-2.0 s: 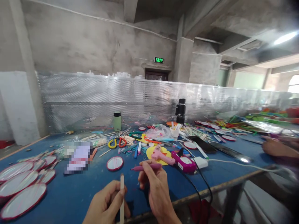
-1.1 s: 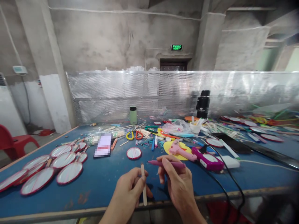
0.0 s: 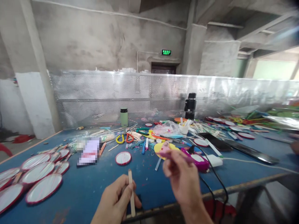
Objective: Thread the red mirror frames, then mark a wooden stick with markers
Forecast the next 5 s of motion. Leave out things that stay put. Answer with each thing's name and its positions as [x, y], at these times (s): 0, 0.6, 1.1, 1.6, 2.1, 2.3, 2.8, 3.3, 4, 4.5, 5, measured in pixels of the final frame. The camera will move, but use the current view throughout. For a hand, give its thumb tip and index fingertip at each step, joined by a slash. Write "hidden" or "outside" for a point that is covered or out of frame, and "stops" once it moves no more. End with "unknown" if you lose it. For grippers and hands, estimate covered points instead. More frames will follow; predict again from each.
pink marker: [178, 156] [153, 163] [153, 172] [155, 173] [155, 167] [156, 169] [155, 170] stops
right hand: [173, 150]/[168, 154] [148, 157]/[145, 160] [146, 165]/[143, 169] [147, 167]/[144, 171] [150, 159]/[147, 168] [150, 159]/[147, 168] [150, 162]/[146, 171] [149, 162]/[147, 171] [152, 162]/[146, 171] [151, 163]/[146, 171] [150, 163]/[145, 170]

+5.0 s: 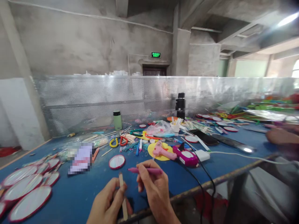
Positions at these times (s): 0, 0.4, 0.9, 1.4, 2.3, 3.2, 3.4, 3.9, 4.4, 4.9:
right hand: [140, 164]/[137, 172] [139, 167]/[136, 173] [136, 169]/[133, 177] stops

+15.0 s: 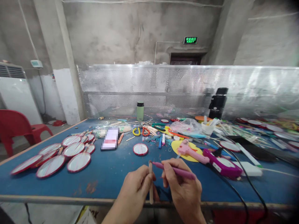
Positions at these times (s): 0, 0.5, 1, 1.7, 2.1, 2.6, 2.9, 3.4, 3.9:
right hand: [165, 162]/[161, 169] [164, 164]/[160, 169] [163, 164]/[159, 169] [163, 164]/[159, 170] [163, 164]/[159, 171] [164, 163]/[160, 170] [165, 163]/[160, 169] [169, 162]/[165, 168] [171, 158]/[167, 166]

